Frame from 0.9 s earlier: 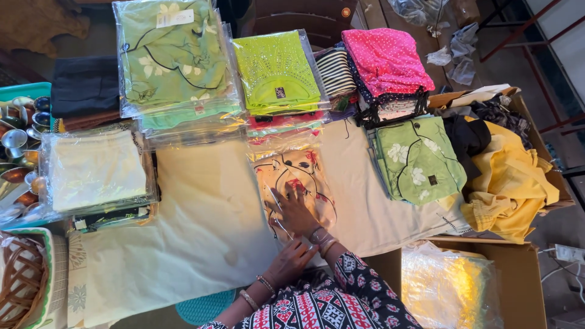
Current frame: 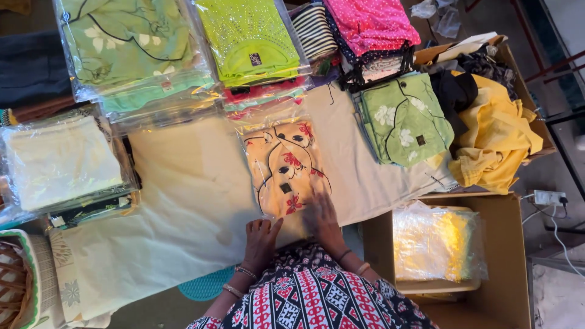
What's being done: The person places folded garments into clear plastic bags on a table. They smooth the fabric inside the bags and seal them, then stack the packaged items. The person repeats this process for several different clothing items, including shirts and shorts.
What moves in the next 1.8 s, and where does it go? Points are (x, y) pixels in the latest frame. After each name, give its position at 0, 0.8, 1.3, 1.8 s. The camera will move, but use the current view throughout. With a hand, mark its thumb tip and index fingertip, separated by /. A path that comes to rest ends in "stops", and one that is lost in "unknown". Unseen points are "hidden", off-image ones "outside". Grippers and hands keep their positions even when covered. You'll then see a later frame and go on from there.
left hand: (274, 234)/(282, 218) (268, 244)/(277, 228) (263, 223)/(256, 217) (263, 221)/(264, 219)
right hand: (309, 219)/(316, 199) (286, 214)/(280, 195) (344, 226)/(345, 224) (330, 203)/(331, 200)

